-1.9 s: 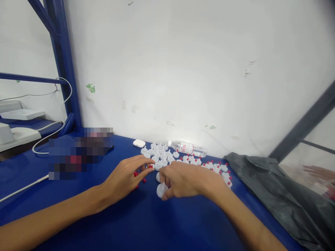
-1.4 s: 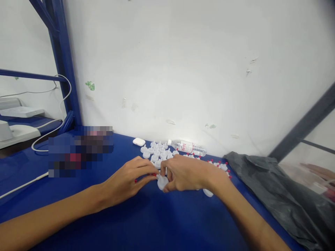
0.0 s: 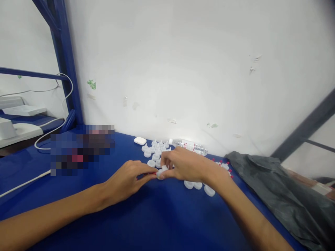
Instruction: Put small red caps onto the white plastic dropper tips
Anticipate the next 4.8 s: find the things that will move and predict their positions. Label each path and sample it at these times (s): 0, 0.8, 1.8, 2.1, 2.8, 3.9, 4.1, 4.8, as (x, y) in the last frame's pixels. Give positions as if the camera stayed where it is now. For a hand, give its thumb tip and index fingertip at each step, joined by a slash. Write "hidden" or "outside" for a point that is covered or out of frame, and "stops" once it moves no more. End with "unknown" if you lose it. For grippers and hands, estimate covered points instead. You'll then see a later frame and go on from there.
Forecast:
white plastic dropper tip: (162, 174) (159, 160) (175, 141) (172, 145) hidden hidden hidden hidden
white plastic dropper tip: hidden hidden hidden hidden (172, 147) (161, 171) (162, 171) (167, 170)
left hand: (154, 173)/(159, 177) (154, 163)/(156, 150) (149, 171)/(149, 172) (146, 177)/(148, 176) (148, 170)/(157, 173) (157, 171)/(155, 170) (159, 173)/(154, 169) (160, 187)/(164, 184)
right hand: (158, 180)/(162, 171) (152, 170)/(146, 160) (176, 138)/(174, 139) (175, 144)/(171, 146) (171, 146)/(170, 149) (154, 177)/(159, 174) (153, 176)/(156, 172) (153, 182)/(141, 185)

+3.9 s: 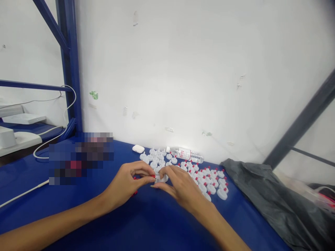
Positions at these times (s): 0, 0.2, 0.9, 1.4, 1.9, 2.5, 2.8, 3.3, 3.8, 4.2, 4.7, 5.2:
white plastic dropper tip: (160, 178) (161, 178) (165, 178) (169, 182) (172, 186) stops
small red cap: (154, 177) (153, 177) hidden hidden (174, 180) stops
white plastic dropper tip: hidden hidden hidden hidden (171, 171) (170, 169) (161, 178) (163, 176) (163, 177) (155, 179) hidden hidden
left hand: (156, 179)/(154, 178) (158, 180)/(153, 177) (159, 194)/(163, 192) (146, 180)/(141, 185) (143, 173)/(146, 178) (143, 179)/(146, 182) (147, 172)/(151, 174) (150, 171)/(153, 175) (149, 173)/(149, 183) (149, 174)/(145, 188) (144, 169)/(143, 171) (141, 173)/(141, 178)
right hand: (153, 185)/(158, 182) (152, 184)/(155, 179) (152, 190)/(141, 193) (169, 170)/(172, 174) (173, 166)/(173, 173) (169, 171)/(166, 168) (160, 181)/(154, 177) (159, 181)/(153, 176) (160, 180)/(155, 177) (158, 182)/(156, 187) (174, 166)/(166, 164) (173, 164)/(168, 167)

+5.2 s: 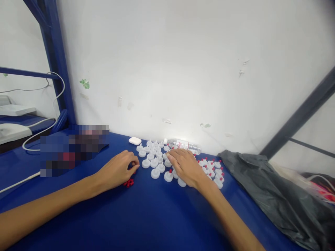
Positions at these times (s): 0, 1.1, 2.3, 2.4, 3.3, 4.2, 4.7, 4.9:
white plastic dropper tip: (168, 163) (156, 169) hidden hidden hidden hidden hidden hidden
small red cap: hidden (149, 165) (167, 145) (170, 144) hidden hidden hidden hidden
left hand: (136, 164)/(136, 170) (150, 163)/(149, 168) (140, 160)/(139, 164) (139, 164)/(138, 168) (135, 171)/(138, 177) (138, 165)/(144, 169) (139, 162)/(147, 164) (142, 162)/(150, 163)
right hand: (168, 155)/(164, 159) (152, 174)/(147, 169) (165, 155)/(158, 150) (168, 154)/(162, 148) (164, 158)/(161, 155) (166, 145)/(163, 145) (162, 138)/(164, 140) (166, 142)/(167, 146)

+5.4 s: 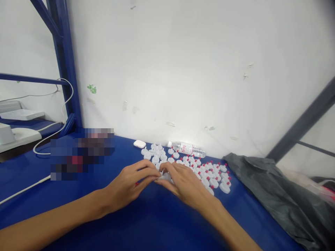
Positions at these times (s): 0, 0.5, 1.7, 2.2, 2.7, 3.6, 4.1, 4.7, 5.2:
white plastic dropper tip: (165, 177) (166, 177) (159, 177) (176, 183) stops
white plastic dropper tip: hidden hidden hidden (167, 171) (168, 171) (166, 172) (161, 173) (161, 170) (154, 174)
left hand: (156, 176)/(162, 179) (158, 175)/(158, 180) (152, 171)/(145, 187) (148, 164)/(145, 173) (140, 167)/(138, 171) (146, 167)/(144, 171) (153, 161)/(153, 163) (156, 166)/(155, 173) (154, 168)/(144, 183)
right hand: (156, 179)/(158, 173) (152, 182)/(158, 176) (151, 184)/(153, 188) (172, 162)/(164, 164) (167, 175)/(165, 173) (165, 174)/(164, 172) (160, 176)/(154, 174) (161, 175)/(157, 178) (163, 183)/(153, 190)

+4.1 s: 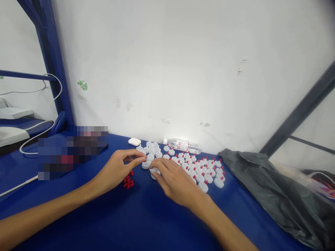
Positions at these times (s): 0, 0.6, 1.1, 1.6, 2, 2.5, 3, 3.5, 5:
white plastic dropper tip: (155, 170) (155, 167) (147, 172) (156, 170) hidden hidden hidden hidden hidden
left hand: (146, 158)/(147, 161) (149, 163)/(149, 170) (147, 166)/(137, 181) (146, 169)/(135, 181) (140, 186)/(131, 192) (139, 180)/(133, 188) (141, 179)/(136, 183) (145, 170)/(144, 171) (148, 171)/(146, 175)
right hand: (153, 173)/(147, 171) (154, 173)/(150, 175) (157, 181)/(146, 188) (154, 173)/(150, 170) (164, 163)/(157, 163) (162, 165)/(158, 167) (155, 176)/(150, 171) (148, 184)/(148, 179) (148, 180)/(149, 171)

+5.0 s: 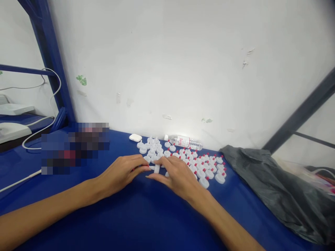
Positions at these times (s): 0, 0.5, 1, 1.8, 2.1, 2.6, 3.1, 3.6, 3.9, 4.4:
white plastic dropper tip: (156, 169) (153, 171) (151, 178) stops
white plastic dropper tip: hidden hidden hidden hidden (159, 162) (154, 163) (153, 163) (150, 167) (153, 161) (154, 164)
left hand: (148, 166)/(147, 171) (148, 166)/(143, 179) (137, 150)/(137, 154) (133, 167)/(133, 171) (133, 166)/(133, 170) (146, 154)/(147, 159) (149, 159)/(150, 162) (147, 162)/(141, 175) (147, 158)/(147, 167) (137, 174)/(135, 176)
right hand: (148, 176)/(150, 167) (144, 177)/(149, 171) (149, 171)/(150, 170) (154, 164)/(150, 159) (155, 162)/(151, 160) (153, 168)/(151, 173) (152, 169)/(151, 173) (158, 173)/(148, 181) (161, 166)/(150, 174) (157, 167)/(149, 161)

